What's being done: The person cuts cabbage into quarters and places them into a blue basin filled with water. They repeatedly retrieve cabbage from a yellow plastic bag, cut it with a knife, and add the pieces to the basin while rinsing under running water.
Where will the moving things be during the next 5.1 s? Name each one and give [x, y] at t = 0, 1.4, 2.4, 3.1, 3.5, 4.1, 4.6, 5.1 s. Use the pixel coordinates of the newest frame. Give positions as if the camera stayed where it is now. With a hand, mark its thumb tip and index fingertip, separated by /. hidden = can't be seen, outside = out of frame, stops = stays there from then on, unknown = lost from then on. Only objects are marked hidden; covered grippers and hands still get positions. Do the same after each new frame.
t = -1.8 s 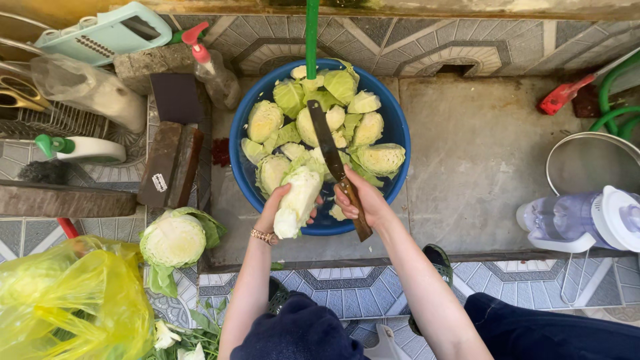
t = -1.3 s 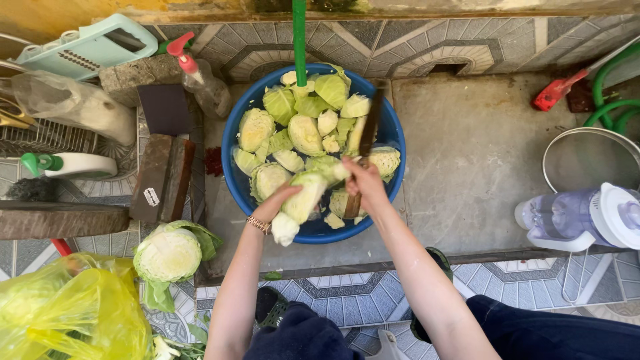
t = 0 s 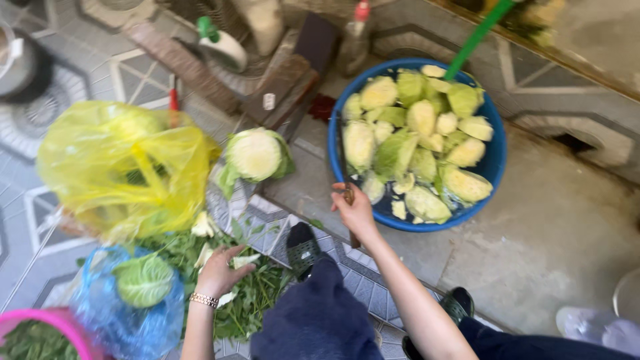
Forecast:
wooden-handled kitchen knife: [345, 178] [262, 177] [266, 192] [255, 144] [260, 129] [437, 117] [397, 204] [380, 201]
cabbage with loose green outer leaves: [255, 155] [254, 167] [232, 177] [229, 190] [238, 179] [345, 159] [370, 175] [373, 183]
green cabbage half: hidden hidden [249, 156] [250, 154] [256, 156] [417, 138] [442, 137] [442, 137]
left hand: [253, 262]/[243, 241] [256, 188]/[229, 165] [245, 191]/[217, 168] [242, 203]/[213, 186] [248, 192]/[229, 169] [349, 171]/[334, 141] [372, 189]/[360, 154] [376, 195]/[362, 157]
right hand: [334, 196]/[334, 189] [282, 206]/[292, 201] [273, 202]/[278, 194] [263, 162]/[272, 153] [261, 166]/[269, 152] [418, 146]/[429, 139] [392, 218]/[404, 207] [386, 237]/[396, 237]

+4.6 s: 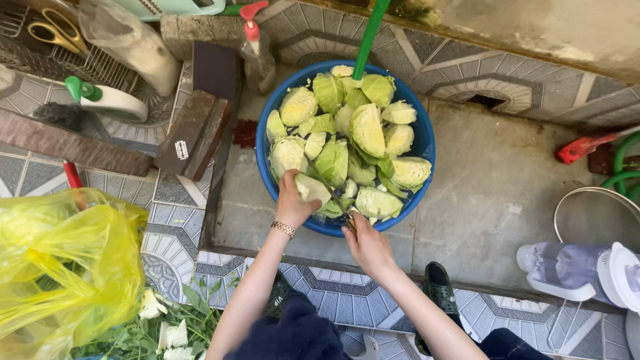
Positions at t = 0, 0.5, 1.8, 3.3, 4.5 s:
wooden-handled kitchen knife: [345, 213] [329, 213] [333, 193] [367, 201] [389, 171]
cabbage with loose green outer leaves: [312, 190] [320, 197] [333, 196] [342, 193] [342, 193]
left hand: [318, 202]/[295, 171] [324, 207]/[299, 173] [322, 210]/[313, 176] [295, 176]/[296, 169] [287, 208]/[285, 189]
right hand: [345, 229]/[353, 213] [346, 248]/[355, 245] [334, 214]/[341, 189] [358, 203]/[366, 188] [376, 186]/[377, 186]

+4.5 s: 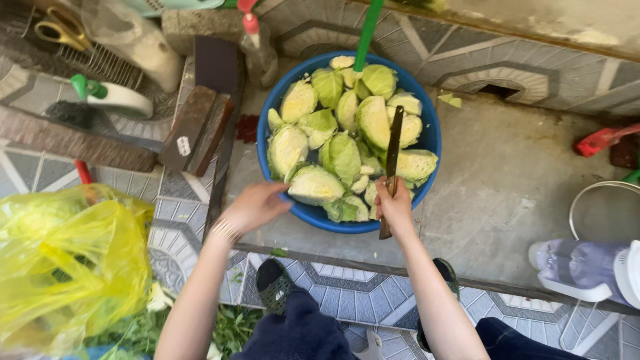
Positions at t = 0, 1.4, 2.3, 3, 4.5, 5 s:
wooden-handled kitchen knife: [392, 168] [343, 186] [315, 166] [328, 176] [333, 184] [265, 207]
green cabbage half: [374, 122] [327, 155] [312, 168] [314, 177] [311, 169] [311, 169]
white cabbage core piece: hidden hidden hidden [330, 171] [301, 184] [188, 333]
left hand: [288, 207]/[286, 187] [334, 170]/[316, 133] [316, 177]/[300, 149] [322, 191]/[309, 161] [299, 185]/[298, 178] [180, 337]/[181, 333]
right hand: [379, 183]/[380, 183] [353, 223]/[364, 208] [330, 200]/[336, 189] [341, 204]/[346, 199] [336, 207]/[346, 195] [282, 234]/[289, 215]

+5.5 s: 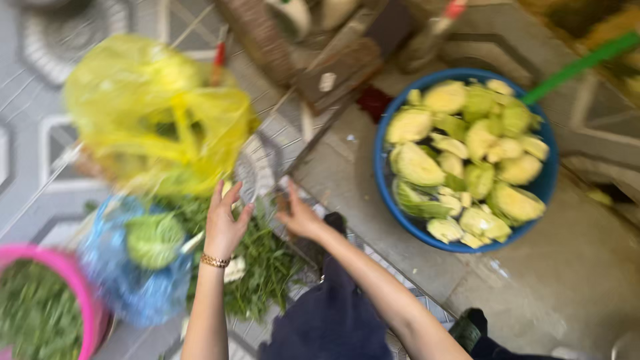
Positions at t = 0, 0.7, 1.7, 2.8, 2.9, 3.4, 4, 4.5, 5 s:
wooden-handled kitchen knife: [287, 218] [271, 178] stops
green cabbage half: [417, 165] [420, 164] [441, 181] [455, 162] [461, 167] [453, 175] [471, 173] [460, 173] [454, 152]
left hand: [251, 207]/[238, 182] [428, 164]/[416, 154] [434, 173]/[438, 154] [443, 175]/[459, 131] [458, 169]/[458, 139] [437, 158]/[441, 164] [473, 174]/[471, 169] [442, 155]/[436, 164] [445, 153]/[444, 138]
right hand: [277, 214]/[289, 181] [432, 167]/[423, 171] [445, 188]/[460, 180] [451, 174]/[471, 161] [454, 180]/[474, 164] [473, 188]/[486, 167] [467, 188]/[485, 162] [475, 184]/[486, 169] [495, 181]/[517, 170]

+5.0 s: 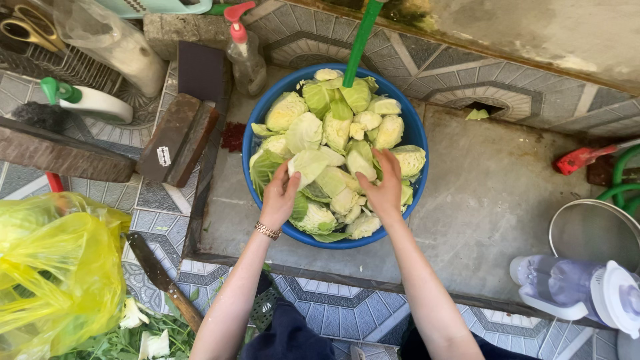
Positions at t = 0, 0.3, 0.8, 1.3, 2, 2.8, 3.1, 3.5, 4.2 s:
green cabbage half: [309, 165] [319, 167] [329, 175] hidden hidden hidden hidden hidden hidden
left hand: [299, 173]/[294, 158] [303, 180]/[306, 172] [304, 187]/[300, 166] [326, 202]/[322, 168] [298, 174]/[297, 158] [321, 185]/[317, 163] [312, 177]/[304, 170] [306, 169]/[284, 145] [310, 178]/[314, 173]
right hand: [354, 173]/[366, 153] [308, 187]/[309, 175] [357, 167]/[359, 169] [349, 178]/[344, 156] [322, 200]/[320, 172] [348, 185]/[350, 166] [341, 193]/[342, 182] [325, 180]/[327, 179] [351, 176]/[347, 174]

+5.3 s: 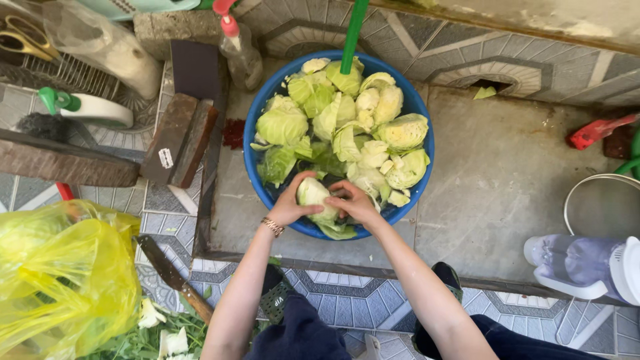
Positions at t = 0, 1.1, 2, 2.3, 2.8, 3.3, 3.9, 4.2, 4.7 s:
cabbage with loose green outer leaves: [316, 199] [314, 193] [325, 191] [320, 203] [312, 201] [324, 205] [313, 198] [307, 194] [303, 201]
left hand: [324, 210]/[316, 174] [320, 212]/[308, 170] [321, 181]/[318, 169] [298, 148]/[298, 142] [308, 218]/[291, 192] [324, 213]/[311, 185] [300, 208]/[295, 181] [296, 209]/[288, 185] [290, 213]/[283, 189]
right hand: [330, 200]/[332, 191] [321, 204]/[322, 180] [339, 185]/[338, 165] [380, 150]/[367, 147] [319, 215]/[318, 201] [329, 200]/[326, 199] [360, 181]/[356, 177] [335, 180]/[345, 164] [345, 179]/[343, 171]

